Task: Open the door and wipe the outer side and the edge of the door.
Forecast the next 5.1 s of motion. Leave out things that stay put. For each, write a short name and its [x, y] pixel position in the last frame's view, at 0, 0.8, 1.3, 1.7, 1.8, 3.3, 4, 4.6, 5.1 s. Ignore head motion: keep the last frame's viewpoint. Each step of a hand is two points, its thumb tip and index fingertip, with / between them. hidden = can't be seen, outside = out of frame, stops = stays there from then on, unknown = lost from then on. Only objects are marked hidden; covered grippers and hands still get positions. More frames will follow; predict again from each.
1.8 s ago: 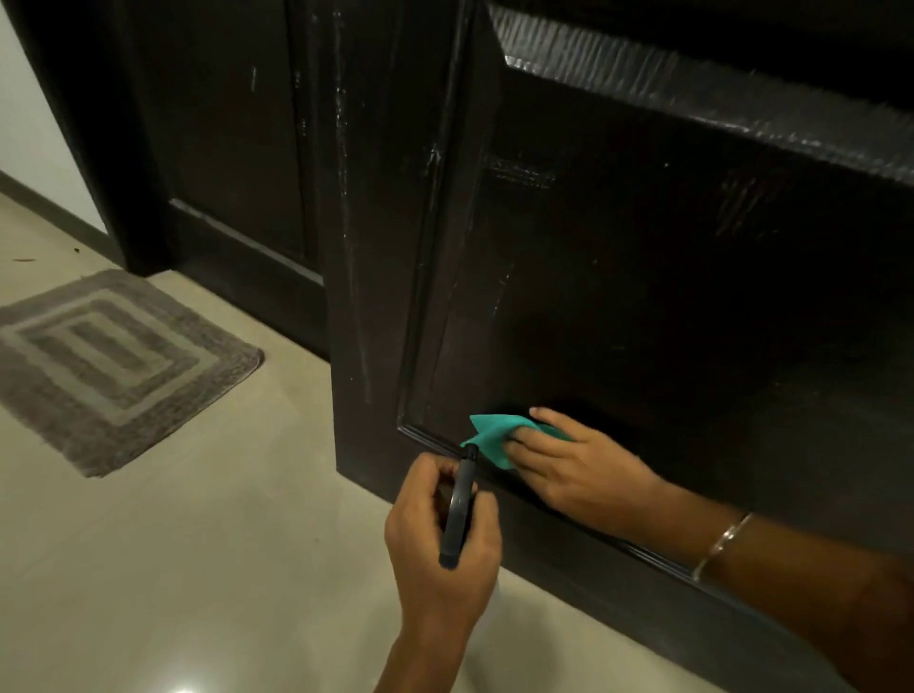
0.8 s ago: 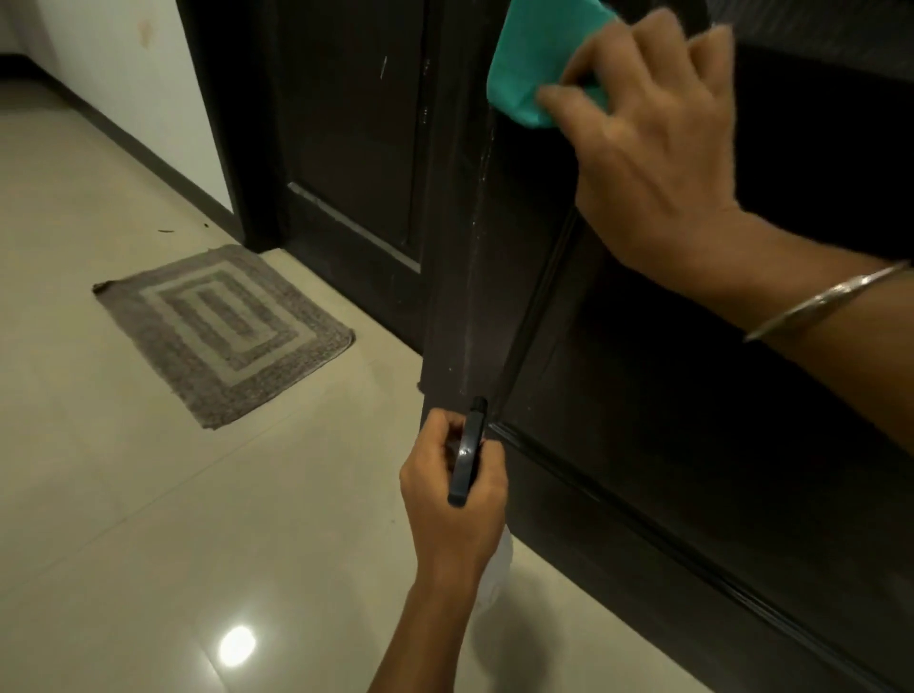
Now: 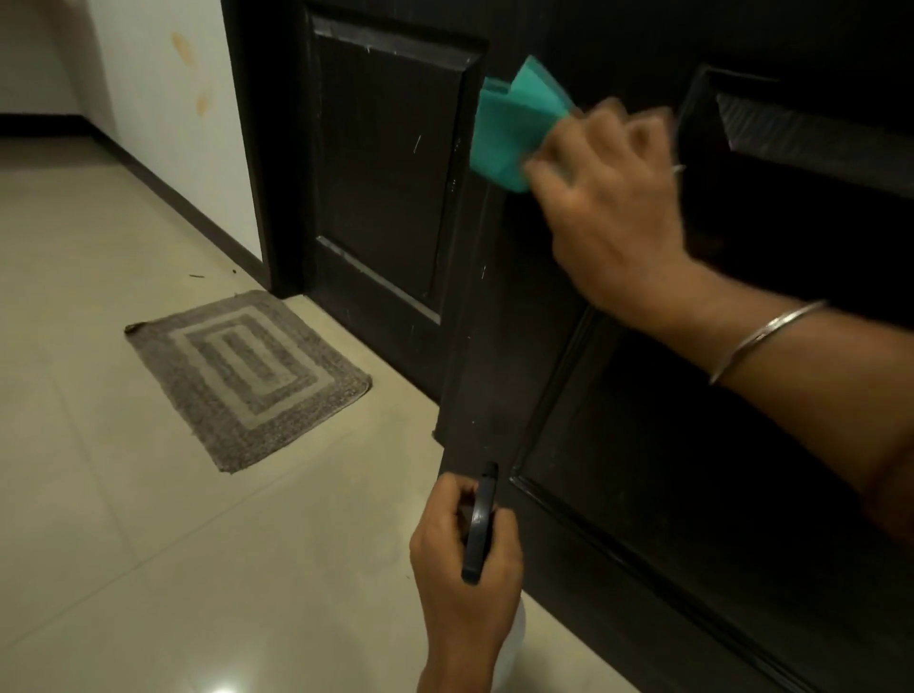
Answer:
white spray bottle with black trigger: [486, 560] [674, 662] outside outside outside outside outside outside outside
teal cleaning cloth: [520, 126] [866, 561] outside outside outside outside outside outside outside
left hand: [502, 507]/[500, 509] [692, 583]/[689, 582] outside outside outside outside outside outside unknown
right hand: [558, 181]/[556, 138] outside/[888, 589] outside outside outside outside outside outside outside

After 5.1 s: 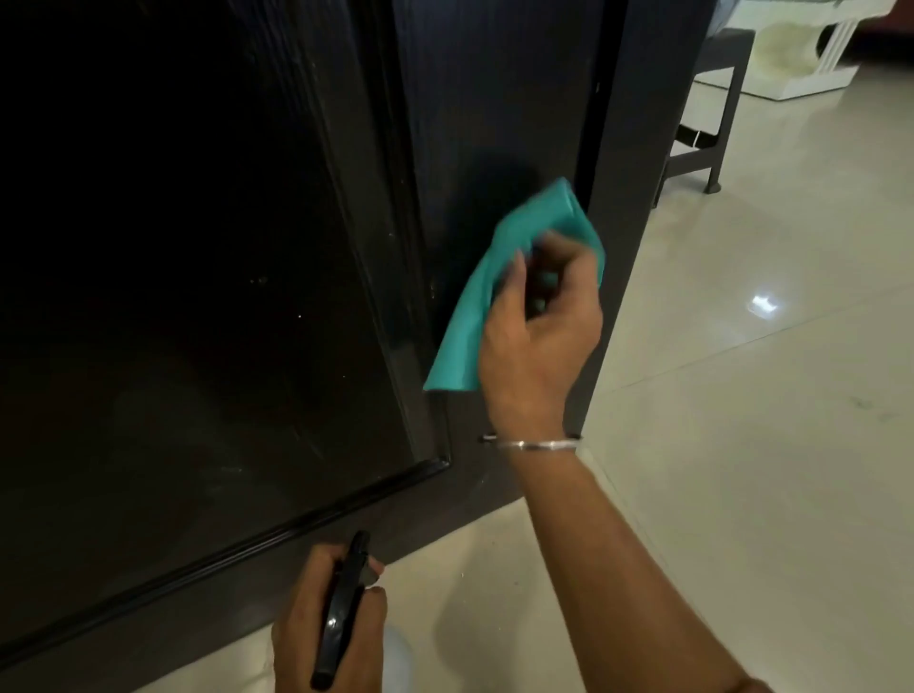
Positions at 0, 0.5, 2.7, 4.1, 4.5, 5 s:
white spray bottle with black trigger: [312, 632] [295, 593] hidden outside outside outside
teal cleaning cloth: [507, 272] [501, 299] hidden [303, 585] [244, 623] [245, 567]
right hand: [519, 259]/[535, 246] [498, 305]/[499, 293] unknown

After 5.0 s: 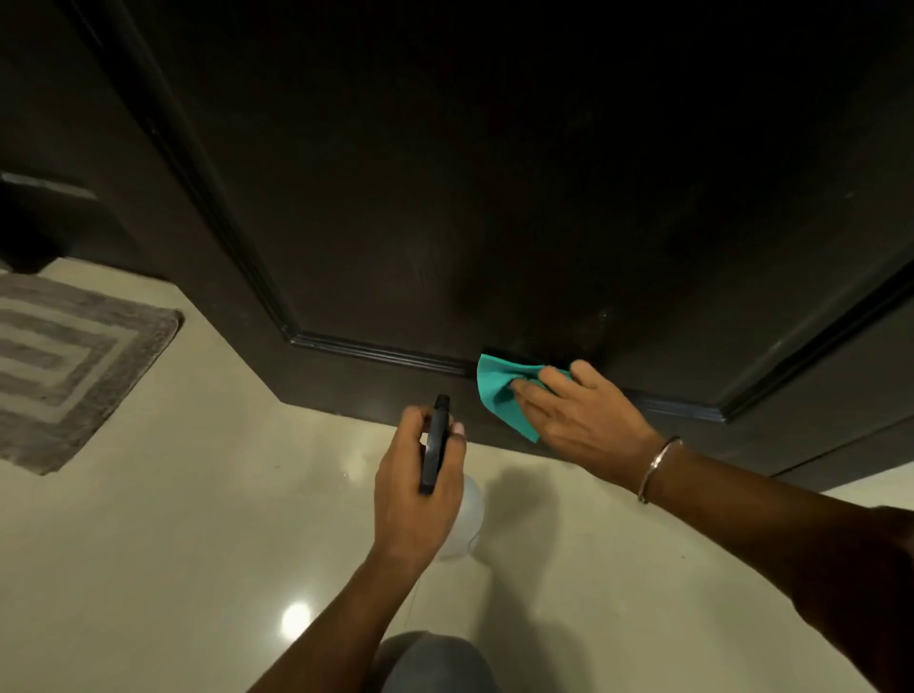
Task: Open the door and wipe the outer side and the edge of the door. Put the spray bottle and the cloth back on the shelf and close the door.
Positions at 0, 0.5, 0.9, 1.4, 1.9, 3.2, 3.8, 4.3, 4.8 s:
white spray bottle with black trigger: [448, 483] [414, 428] hidden hidden hidden hidden hidden hidden hidden
teal cleaning cloth: [517, 391] [466, 262] hidden hidden hidden hidden hidden hidden hidden
dark wooden door with silver knob: [514, 207] [514, 207] [514, 207] outside hidden hidden hidden hidden hidden
left hand: [462, 430]/[450, 425] [369, 205]/[350, 217] unknown
right hand: [563, 427]/[529, 388] [575, 356]/[492, 249] unknown

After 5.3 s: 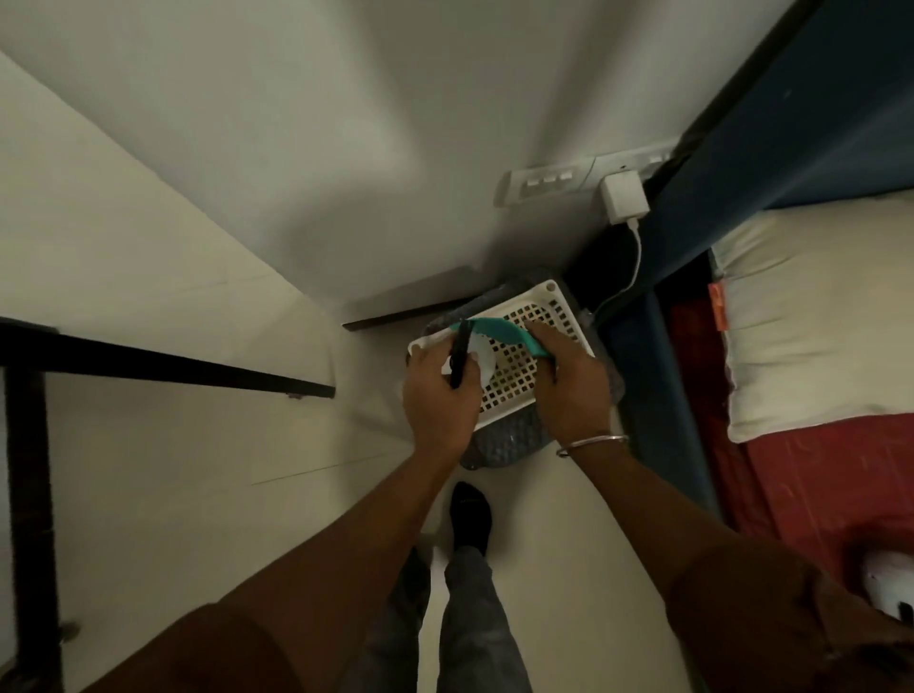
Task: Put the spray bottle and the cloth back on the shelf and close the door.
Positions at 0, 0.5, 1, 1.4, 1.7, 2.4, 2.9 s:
white spray bottle with black trigger: [467, 360] [472, 351] [491, 340] [491, 340] [491, 340] hidden hidden
teal cleaning cloth: [511, 337] [524, 351] [530, 364] [530, 364] [530, 364] hidden hidden
left hand: [471, 353]/[458, 338] [493, 347]/[460, 323] [126, 376]/[93, 318] unknown
right hand: [541, 359]/[534, 327] [504, 406]/[509, 384] [146, 349]/[169, 329] unknown

